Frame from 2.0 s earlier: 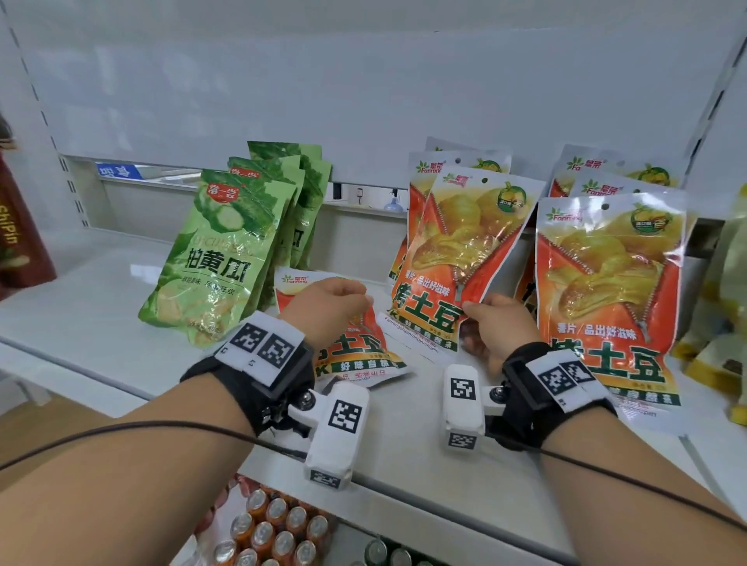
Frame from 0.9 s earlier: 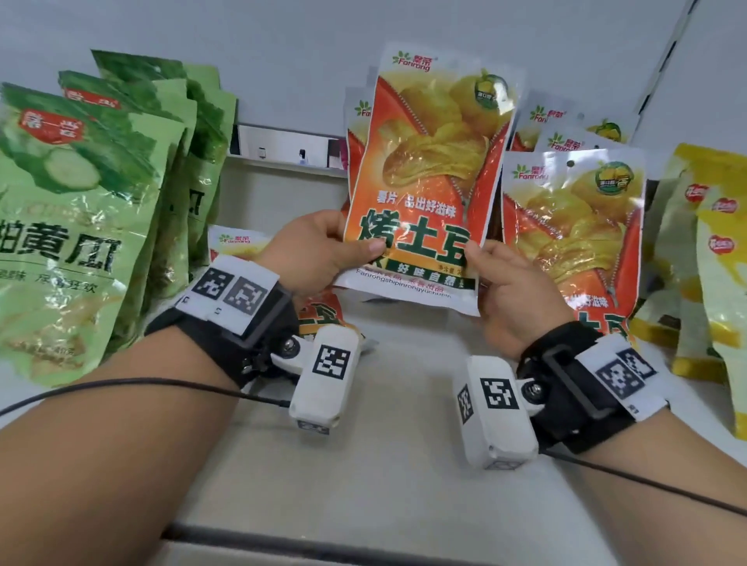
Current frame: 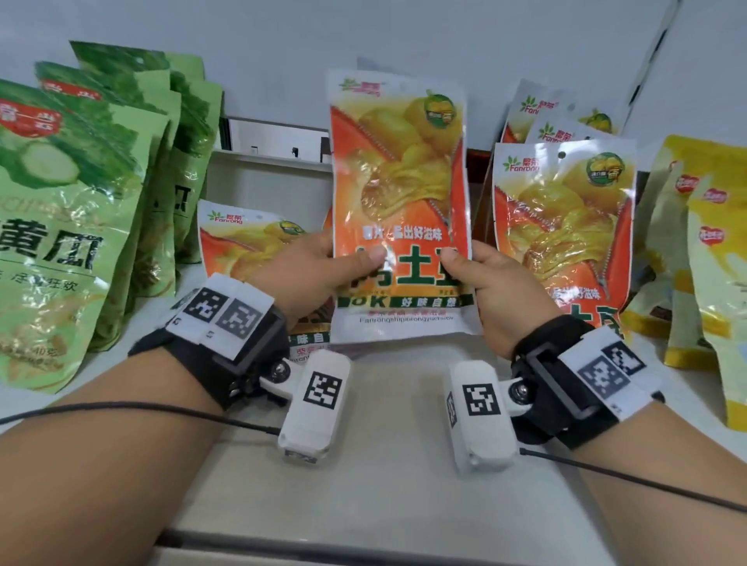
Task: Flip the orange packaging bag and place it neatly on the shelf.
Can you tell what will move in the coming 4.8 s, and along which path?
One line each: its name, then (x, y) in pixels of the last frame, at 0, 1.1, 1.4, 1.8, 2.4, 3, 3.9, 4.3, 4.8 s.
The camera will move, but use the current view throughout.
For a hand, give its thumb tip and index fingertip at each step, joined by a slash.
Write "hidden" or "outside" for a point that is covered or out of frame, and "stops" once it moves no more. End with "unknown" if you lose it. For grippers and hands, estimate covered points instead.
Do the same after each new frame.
orange roasted potato snack bag: (400, 204) (420, 268) (397, 258) (430, 247) (465, 215) (440, 218) (421, 187) (403, 177) (394, 182)
left hand: (387, 251)/(386, 249) (372, 210)/(391, 203) (350, 201)/(369, 201) (311, 158)/(419, 183) (430, 238)/(440, 188) (388, 219)/(396, 208) (380, 234)/(383, 245) (351, 229)/(350, 243) (349, 229)/(349, 238)
right hand: (435, 249)/(425, 245) (486, 204)/(458, 217) (481, 212)/(469, 216) (471, 230)/(443, 181) (457, 227)/(461, 183) (487, 205)/(467, 195) (456, 234)/(451, 238) (455, 252)/(449, 242) (427, 267)/(435, 234)

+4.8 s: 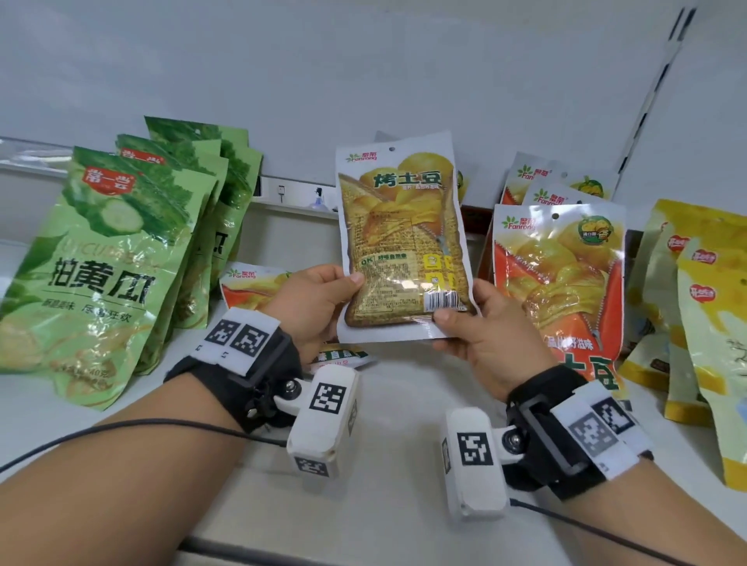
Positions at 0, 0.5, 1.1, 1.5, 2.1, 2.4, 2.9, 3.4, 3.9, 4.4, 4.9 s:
orange roasted potato snack bag: (403, 237) (333, 274) (317, 341) (320, 355) stops
orange roasted potato snack bag: (394, 205) (394, 205) (398, 243) (408, 237) (453, 250) (437, 251) (423, 253) (420, 242) (453, 241) (443, 282) (437, 300)
left hand: (361, 277)/(361, 285) (367, 250)/(360, 272) (287, 289)/(275, 262) (347, 277)/(355, 272) (377, 256)/(386, 263) (369, 265)/(386, 282) (358, 263)/(372, 286) (359, 263)/(383, 280) (396, 259)/(406, 279) (429, 242)/(436, 244) (409, 184)/(433, 242)
right hand: (430, 313)/(439, 283) (381, 326)/(384, 308) (424, 290)/(443, 272) (439, 266)/(438, 269) (453, 295)/(455, 285) (459, 300)/(458, 290) (412, 350)/(427, 315) (458, 295)/(443, 301) (463, 290)/(460, 282) (484, 269)/(487, 268) (516, 251)/(503, 249)

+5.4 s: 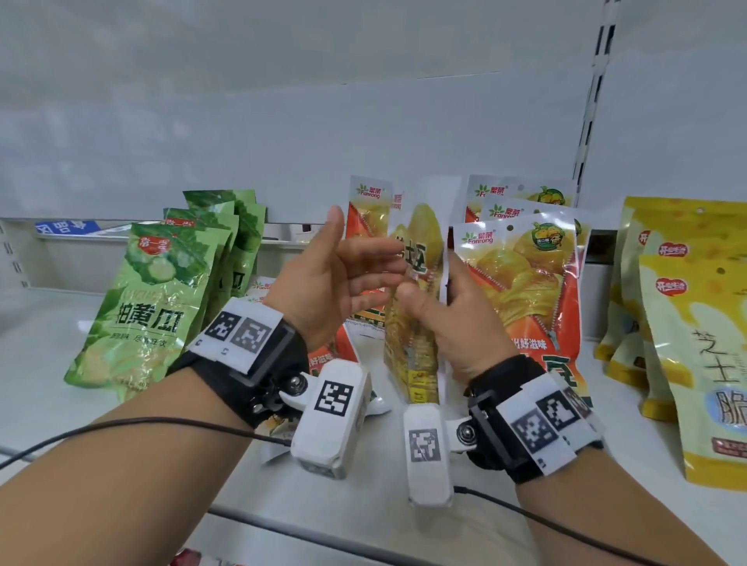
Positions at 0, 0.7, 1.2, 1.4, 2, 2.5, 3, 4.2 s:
orange roasted potato snack bag: (418, 292) (428, 280) (396, 270) (398, 263) (374, 269) (298, 255) (294, 317) (326, 346)
orange roasted potato snack bag: (376, 245) (376, 245) (376, 245) (376, 245) (376, 245) (376, 245) (376, 245) (364, 232)
left hand: (344, 213)/(397, 248) (396, 266)/(386, 259) (370, 282)/(365, 283) (379, 310)/(379, 289) (361, 289)/(349, 290) (358, 280)/(350, 286) (316, 323)/(308, 329) (323, 234)/(321, 228)
right hand: (392, 282)/(401, 245) (443, 274)/(446, 268) (406, 310)/(419, 300) (408, 300)/(420, 299) (397, 325)/(416, 285) (386, 296)/(357, 293) (359, 355)/(366, 336) (395, 222)/(394, 224)

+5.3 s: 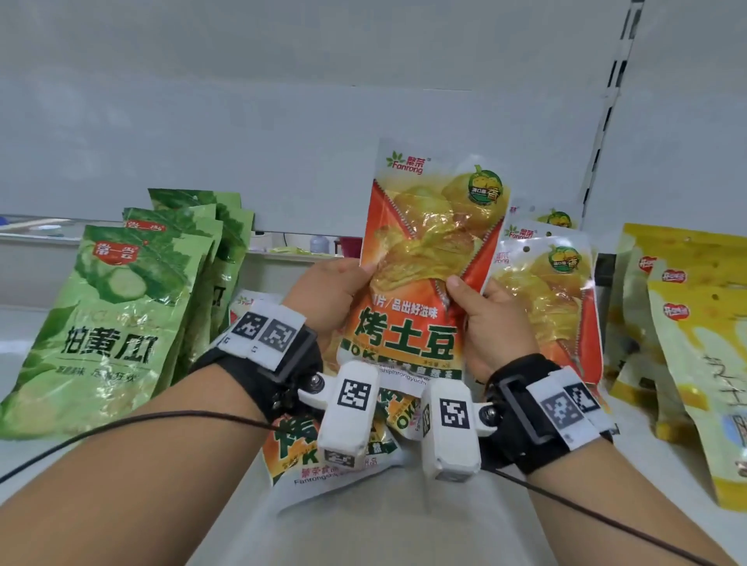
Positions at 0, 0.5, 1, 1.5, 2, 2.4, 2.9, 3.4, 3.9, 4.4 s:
orange roasted potato snack bag: (425, 266) (404, 273) (386, 268) (386, 272) (428, 247) (400, 256) (423, 269) (430, 281) (434, 288) (417, 269)
left hand: (371, 263)/(374, 288) (357, 270)/(373, 287) (371, 289)/(375, 296) (370, 292)/(373, 298) (352, 276)/(394, 286) (380, 310)/(385, 296) (385, 301)/(398, 296) (393, 299)/(402, 281) (394, 270)/(395, 265) (362, 222)/(395, 240)
right hand: (440, 281)/(443, 286) (437, 305)/(430, 300) (407, 352)/(413, 319) (414, 353)/(429, 309) (400, 345)/(417, 303) (429, 327)/(430, 298) (434, 319)/(456, 285) (436, 314)/(442, 303) (449, 283)/(446, 278) (434, 288)/(442, 263)

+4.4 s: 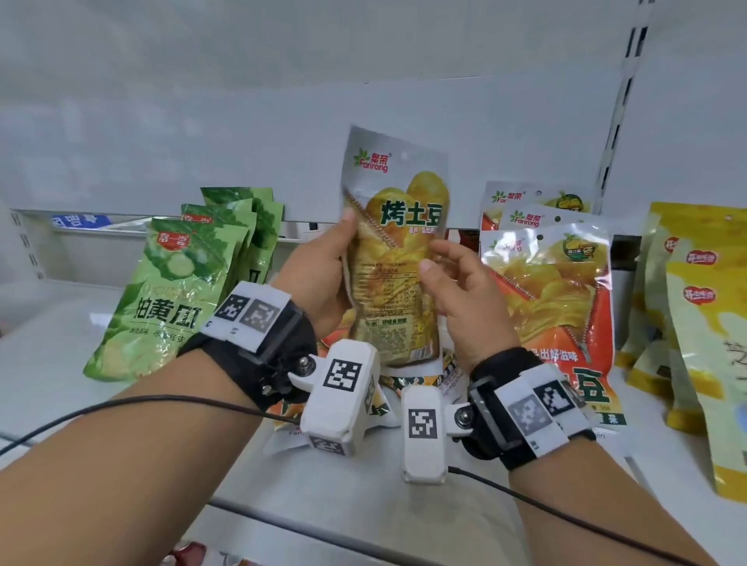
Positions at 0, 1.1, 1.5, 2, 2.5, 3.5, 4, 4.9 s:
orange roasted potato snack bag: (394, 247) (397, 247) (373, 304) (373, 391) stops
orange roasted potato snack bag: (551, 321) (551, 321) (551, 321) (551, 321) (541, 325) (558, 319) (551, 289) (543, 283)
left hand: (351, 208)/(386, 223) (371, 281)/(362, 273) (356, 299)/(336, 276) (374, 279)/(369, 272) (496, 299)/(493, 287) (500, 264)/(520, 278) (496, 290)/(504, 307) (519, 316)/(537, 348)
right hand: (413, 264)/(426, 243) (416, 292)/(424, 283) (425, 292)/(441, 276) (472, 278)/(484, 256) (579, 315)/(590, 308) (609, 297)/(601, 293) (602, 320)/(599, 321) (591, 377)/(583, 337)

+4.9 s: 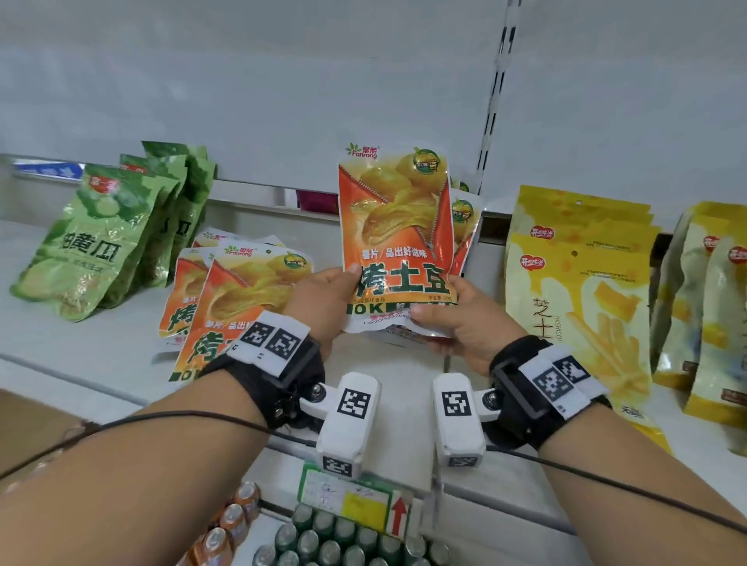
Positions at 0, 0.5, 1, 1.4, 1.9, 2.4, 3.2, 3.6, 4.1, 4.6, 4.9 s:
orange roasted potato snack bag: (397, 239) (391, 245) (436, 212) (416, 237) (426, 250) (433, 263) (436, 265) (436, 263) (399, 260) (372, 222) (380, 250)
left hand: (358, 259)/(370, 287) (344, 260)/(355, 286) (351, 223)/(385, 236) (379, 282)/(381, 258) (390, 296)/(400, 264) (391, 286)/(403, 267) (398, 238)/(409, 219) (394, 241)/(405, 207) (344, 208)/(361, 202) (324, 167)/(377, 178) (256, 159)/(333, 195)
right hand: (405, 311)/(418, 284) (400, 321)/(420, 277) (416, 286)/(415, 247) (442, 300)/(433, 260) (438, 296)/(440, 278) (446, 295)/(448, 276) (463, 269)/(457, 252) (480, 249)/(486, 225) (460, 254)/(468, 241) (356, 300)/(378, 226) (385, 263)/(391, 239)

